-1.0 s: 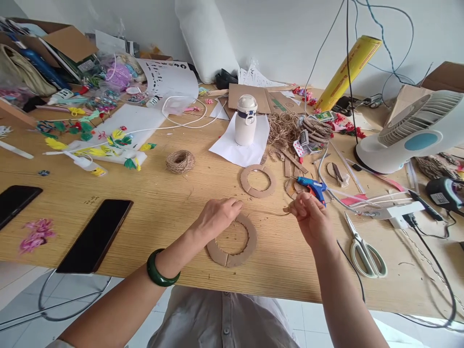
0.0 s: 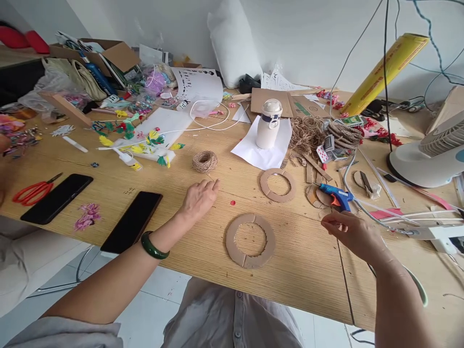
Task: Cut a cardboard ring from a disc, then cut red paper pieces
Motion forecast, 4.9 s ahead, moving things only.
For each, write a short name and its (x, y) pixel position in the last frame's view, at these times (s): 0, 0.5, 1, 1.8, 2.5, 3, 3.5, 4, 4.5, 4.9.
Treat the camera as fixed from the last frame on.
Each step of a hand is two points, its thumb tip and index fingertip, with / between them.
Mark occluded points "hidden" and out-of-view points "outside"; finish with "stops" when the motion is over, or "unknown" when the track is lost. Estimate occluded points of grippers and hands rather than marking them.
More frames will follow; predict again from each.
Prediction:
loose length of twine: (265, 204) (259, 197) (224, 209) (225, 192) (215, 203) stops
larger cardboard ring: (250, 240) (250, 240) (250, 240) (250, 240) (250, 240) (251, 230) (261, 223) (266, 224) stops
small red paper disc: (233, 202) (233, 202) (233, 202) (233, 202) (233, 202) (233, 202) (233, 202) (251, 202) (270, 202) (280, 201)
left hand: (210, 190)/(218, 182) (204, 180)/(207, 174) (228, 188)/(223, 174) (246, 208)/(247, 212) (249, 211)/(255, 208) (188, 180)/(187, 175) (181, 161)/(179, 154) (205, 189)/(207, 185) (230, 197)/(231, 194) (274, 205)/(274, 203)
right hand: (322, 221)/(324, 224) (318, 217)/(320, 221) (279, 210)/(277, 216) (264, 213)/(263, 219) (261, 214)/(260, 208) (253, 259)/(258, 217) (257, 222)/(255, 215) (231, 214)/(229, 215) (268, 201)/(267, 201) (275, 202)/(275, 201)

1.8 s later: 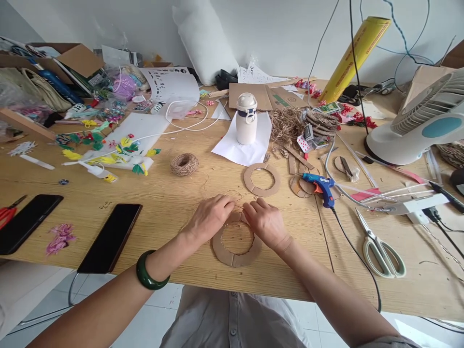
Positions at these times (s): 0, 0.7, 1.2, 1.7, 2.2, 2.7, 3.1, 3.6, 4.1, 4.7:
loose length of twine: (207, 193) (196, 206) (192, 210) (190, 208) (197, 210) stops
larger cardboard ring: (236, 240) (236, 240) (237, 228) (245, 220) (250, 220) stops
small red paper disc: (215, 215) (215, 215) (215, 215) (215, 215) (232, 207) (251, 199) (258, 197) (258, 198) (257, 199) (253, 197)
left hand: (230, 207)/(231, 211) (232, 209)/(238, 206) (161, 185)/(161, 180) (147, 167)/(146, 160) (183, 193)/(186, 188) (213, 197)/(214, 194) (256, 200)/(257, 198) (254, 198)/(255, 202) (254, 203)/(252, 205) (249, 197)/(253, 204)
right hand: (248, 210)/(249, 215) (245, 211)/(244, 204) (241, 256)/(244, 214) (242, 219)/(240, 212) (216, 214)/(215, 215) (250, 196)/(250, 197) (257, 197)/(258, 196) (260, 196)/(257, 200) (256, 198)/(255, 207) (258, 197)/(256, 204)

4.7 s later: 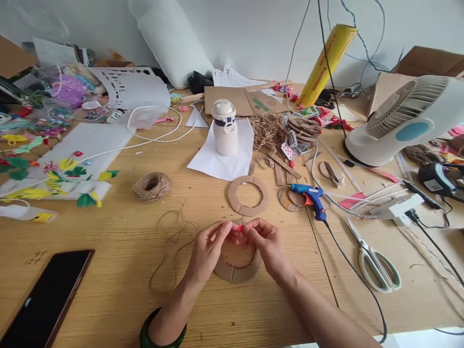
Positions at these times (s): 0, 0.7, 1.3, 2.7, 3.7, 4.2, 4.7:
small red paper disc: (239, 228) (241, 233) (234, 234) (232, 225) (247, 247) (248, 240) (233, 228)
white-handled scissors: (370, 255) (370, 255) (372, 258) (266, 226) (261, 237) (263, 235) (255, 249)
left hand: (233, 225)/(239, 231) (242, 232)/(240, 236) (235, 230)/(231, 229) (230, 224)/(229, 224) (251, 246)/(248, 246) (247, 239)/(246, 243) (232, 227)/(231, 231)
right hand: (244, 226)/(243, 232) (242, 226)/(243, 233) (371, 258)/(364, 252) (260, 237)/(253, 222) (249, 247)/(250, 227) (251, 241)/(252, 226) (242, 262)/(239, 241)

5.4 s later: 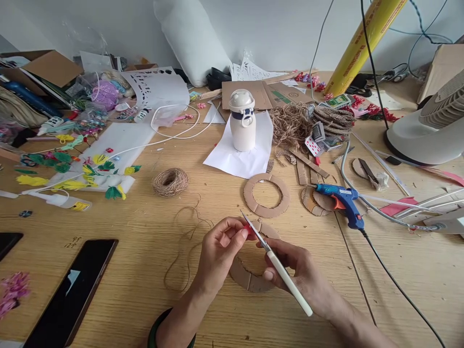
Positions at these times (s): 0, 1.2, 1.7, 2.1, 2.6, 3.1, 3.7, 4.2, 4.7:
small red paper disc: (249, 231) (249, 230) (249, 229) (250, 231) (267, 252) (266, 246) (253, 233) stops
white-handled scissors: (273, 256) (270, 255) (270, 255) (276, 248) (284, 247) (289, 244) (277, 255) (274, 258) (273, 259)
left hand: (248, 230)/(246, 232) (247, 230)/(246, 232) (247, 230)/(247, 232) (252, 231)/(250, 236) (268, 251)/(268, 255) (266, 245)/(267, 248) (253, 232)/(254, 233) stops
right hand: (258, 271)/(253, 248) (259, 273)/(254, 249) (258, 273)/(255, 250) (263, 260)/(261, 244) (266, 259)/(268, 235) (269, 252)/(271, 232) (261, 275)/(258, 247) (260, 276)/(255, 250) (259, 276)/(253, 249)

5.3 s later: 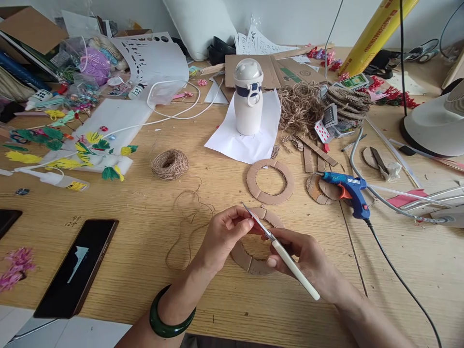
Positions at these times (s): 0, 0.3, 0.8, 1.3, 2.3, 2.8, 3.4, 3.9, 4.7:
small red paper disc: (257, 222) (256, 223) (253, 226) (252, 221) (265, 233) (265, 230) (247, 175) (231, 178) (231, 178)
white-handled scissors: (277, 246) (277, 247) (276, 249) (286, 238) (356, 269) (367, 277) (367, 277) (362, 271) (356, 266)
left hand: (256, 219)/(255, 221) (255, 221)/(256, 220) (255, 222)/(255, 221) (251, 217)/(251, 218) (266, 231)/(263, 228) (267, 229)/(264, 230) (214, 193)/(217, 187) (216, 197)/(218, 189) (256, 225)/(271, 213)
right hand: (261, 262)/(258, 241) (262, 264)/(259, 244) (263, 266)/(265, 252) (269, 245)/(267, 231) (334, 250)/(329, 243) (263, 225)/(265, 232) (250, 172)/(250, 177) (255, 173)/(251, 175) (351, 268)/(345, 247)

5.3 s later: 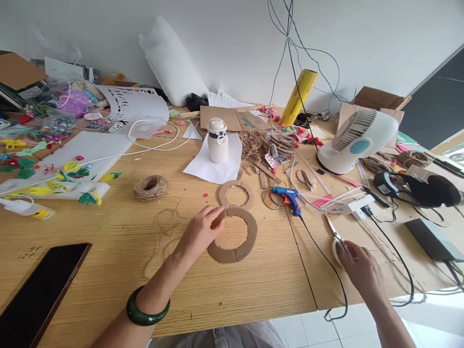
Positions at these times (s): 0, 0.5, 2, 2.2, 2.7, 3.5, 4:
larger cardboard ring: (232, 235) (235, 199) (213, 248) stops
left hand: (221, 217)/(227, 206) (227, 190)/(228, 187) (205, 229)/(203, 218) (199, 234)/(200, 223) (196, 241)/(197, 230) (194, 245)/(195, 232) (193, 246)/(194, 234)
right hand: (341, 248)/(342, 245) (262, 200)/(262, 194) (300, 194)/(298, 188) (301, 200)/(305, 204) (291, 207)/(295, 212) (332, 194)/(331, 195) unknown

